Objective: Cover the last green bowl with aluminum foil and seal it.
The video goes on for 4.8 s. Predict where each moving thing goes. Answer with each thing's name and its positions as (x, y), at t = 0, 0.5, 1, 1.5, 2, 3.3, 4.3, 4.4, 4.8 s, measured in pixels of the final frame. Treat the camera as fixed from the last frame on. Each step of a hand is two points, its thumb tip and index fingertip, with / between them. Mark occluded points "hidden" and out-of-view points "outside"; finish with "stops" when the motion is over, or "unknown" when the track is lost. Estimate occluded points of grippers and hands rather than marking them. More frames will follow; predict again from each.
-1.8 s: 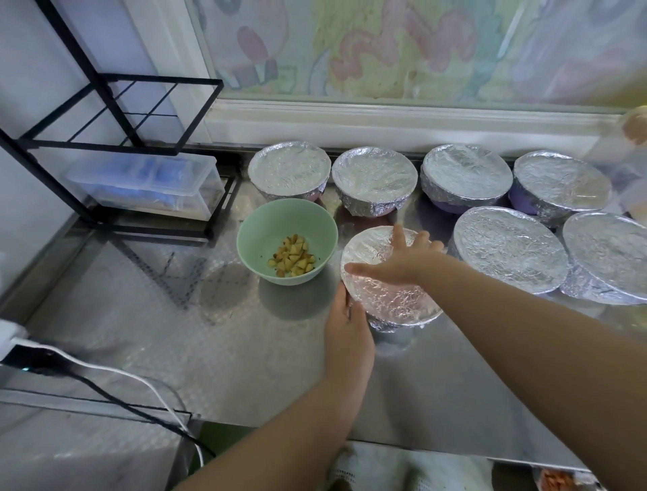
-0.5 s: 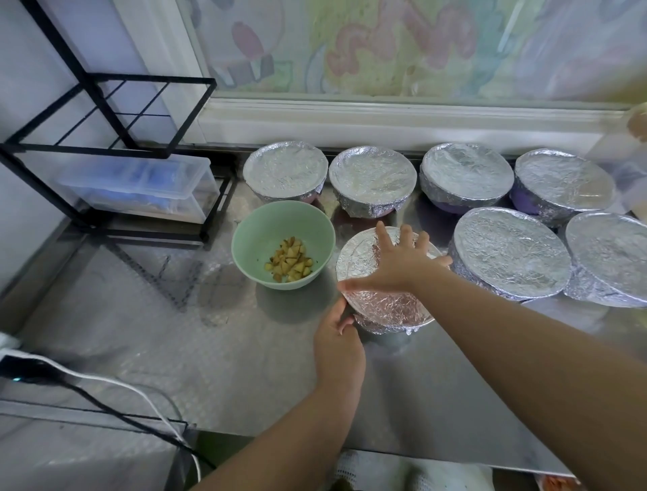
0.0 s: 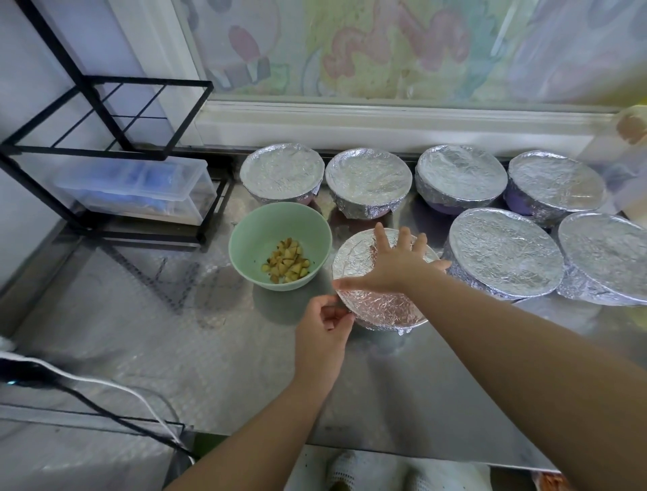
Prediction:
foil-covered bowl: (386, 281) (385, 282) (384, 281) (387, 281) (385, 281) (391, 253) (393, 263) stops
left hand: (351, 317)/(342, 304) (365, 318)/(367, 314) (333, 273)/(372, 275) (354, 290)/(339, 259) (350, 294)/(342, 262) (386, 308)/(388, 295) outside outside outside
right hand: (333, 288)/(380, 225) (332, 287)/(379, 226) (332, 288)/(380, 226) (405, 335)/(413, 288) (402, 318)/(425, 319) (441, 302)/(430, 274) outside outside outside

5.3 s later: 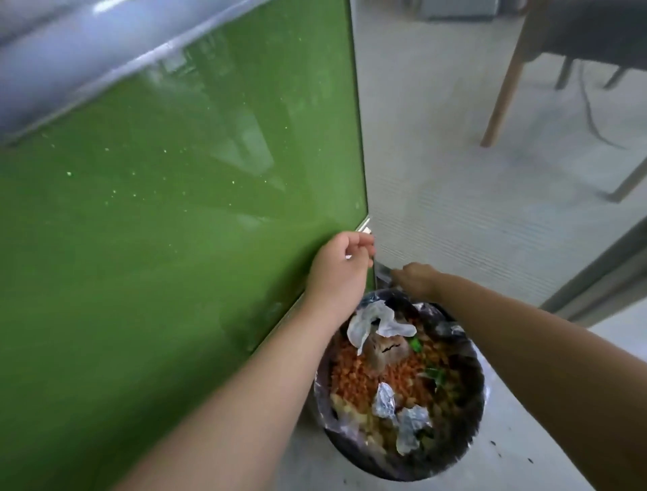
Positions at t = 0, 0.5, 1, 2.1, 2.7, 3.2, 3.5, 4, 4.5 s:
aluminum foil sheet: (385, 274) (413, 262) hidden hidden hidden hidden hidden hidden hidden
right hand: (395, 273)/(401, 287) (410, 259)/(426, 267) outside unknown

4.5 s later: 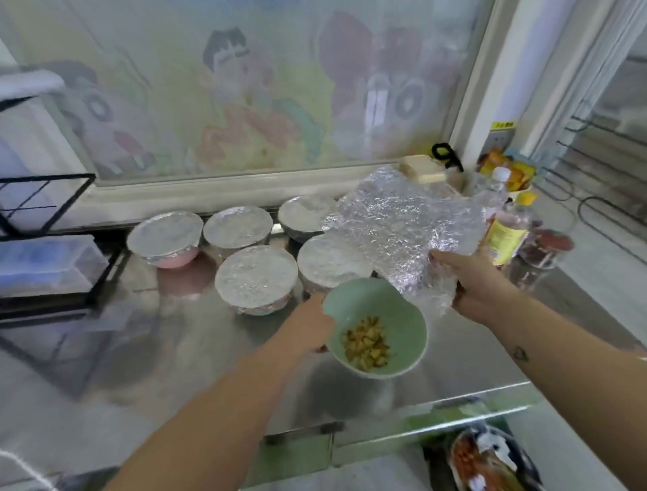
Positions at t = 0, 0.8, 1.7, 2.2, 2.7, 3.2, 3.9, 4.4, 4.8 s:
green bowl of diced potatoes: (374, 328) (354, 356) stops
aluminum foil sheet: (402, 233) (376, 352) (361, 361) (362, 364) (360, 367) (352, 358) stops
left hand: (329, 329)/(335, 322) (338, 316)/(347, 302) (294, 344)/(294, 333) (306, 326)/(308, 309) (361, 368)/(347, 327) (373, 402)/(346, 322) (371, 410)/(344, 326) (372, 411)/(348, 318) (374, 409)/(348, 317)
right hand: (425, 258)/(422, 258) (395, 365)/(399, 346) (403, 325)/(415, 349) (402, 325)/(414, 350) (356, 359)/(354, 322) (347, 376)/(351, 321) (342, 330)/(343, 298) (339, 310)/(331, 304) (327, 309)/(327, 319)

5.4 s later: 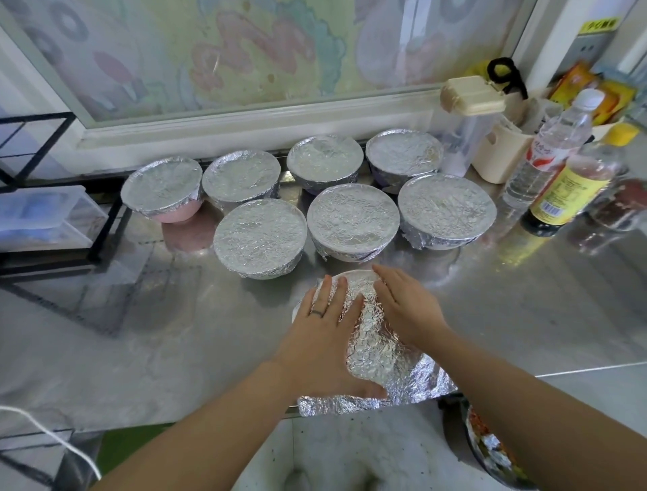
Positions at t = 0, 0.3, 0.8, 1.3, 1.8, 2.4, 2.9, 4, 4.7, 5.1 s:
aluminum foil sheet: (366, 337) (366, 338) (362, 336) (371, 340) (362, 342) (362, 335) (358, 338) (353, 333) stops
left hand: (384, 394)/(360, 292) (367, 312)/(335, 269) (326, 293)/(327, 276) (354, 279)/(358, 260) (352, 301)/(348, 274) (321, 309)/(293, 280) (355, 295)/(358, 273) (318, 310)/(297, 288) (332, 286)/(334, 272) (315, 294)/(328, 292)
right hand: (376, 283)/(374, 268) (376, 285)/(373, 267) (375, 285)/(373, 269) (407, 302)/(411, 275) (400, 311)/(404, 289) (392, 254)/(391, 278) (382, 322)/(394, 300) (395, 250)/(379, 258) (392, 301)/(389, 284) (380, 289)/(363, 297)

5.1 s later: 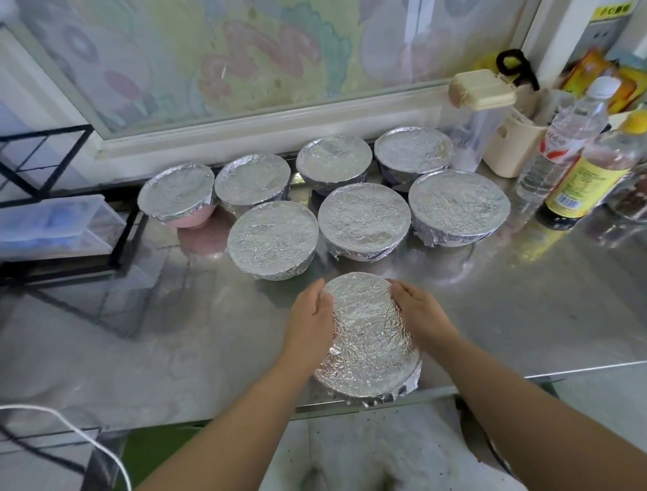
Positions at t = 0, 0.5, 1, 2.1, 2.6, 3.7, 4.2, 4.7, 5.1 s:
green bowl of diced potatoes: (365, 334) (366, 336) (364, 340) (362, 345) (362, 347) (363, 347) (364, 349) (366, 344) (370, 344)
aluminum foil sheet: (365, 334) (366, 337) (364, 340) (362, 344) (362, 346) (363, 346) (364, 348) (367, 343) (370, 343)
left hand: (328, 294)/(341, 291) (336, 281)/(347, 272) (333, 283)/(348, 284) (330, 290)/(342, 286) (333, 291)/(345, 289) (333, 291)/(341, 290) (332, 291)/(340, 292) (329, 291)/(341, 284) (332, 288)/(342, 284)
right hand: (392, 287)/(376, 296) (360, 280)/(352, 275) (358, 280)/(350, 284) (356, 283)/(350, 286) (349, 285)/(346, 288) (351, 286)/(348, 287) (345, 289)/(344, 292) (357, 281)/(354, 282) (344, 283)/(340, 285)

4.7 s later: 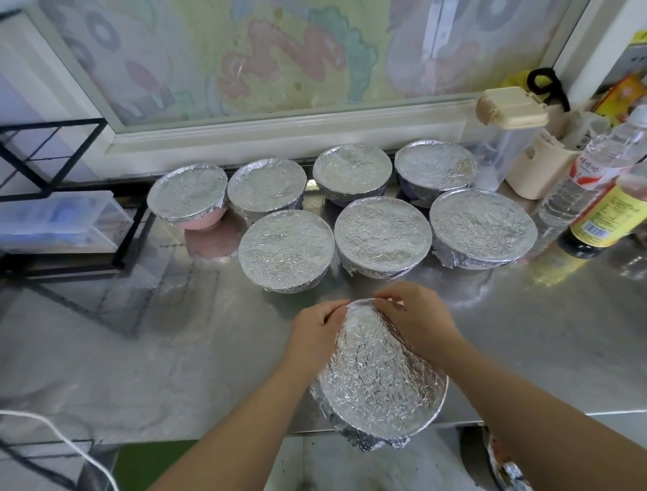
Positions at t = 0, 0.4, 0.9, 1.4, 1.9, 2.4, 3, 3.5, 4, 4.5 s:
green bowl of diced potatoes: (380, 371) (384, 371) (384, 350) stops
aluminum foil sheet: (380, 368) (384, 369) (382, 348) stops
left hand: (343, 309)/(355, 303) (346, 307)/(357, 303) (337, 299)/(349, 288) (332, 307)/(342, 297) (321, 342)/(326, 334) (334, 389)/(332, 367) (329, 377)/(333, 376) (331, 359)/(316, 354) (327, 376)/(327, 370) (353, 410)/(336, 377)
right hand: (372, 301)/(369, 301) (358, 302)/(354, 304) (368, 283)/(367, 269) (346, 322)/(371, 276) (326, 359)/(362, 275) (326, 361)/(364, 276) (327, 363)/(363, 277) (327, 363)/(363, 276) (323, 359)/(366, 272) (328, 375)/(360, 282)

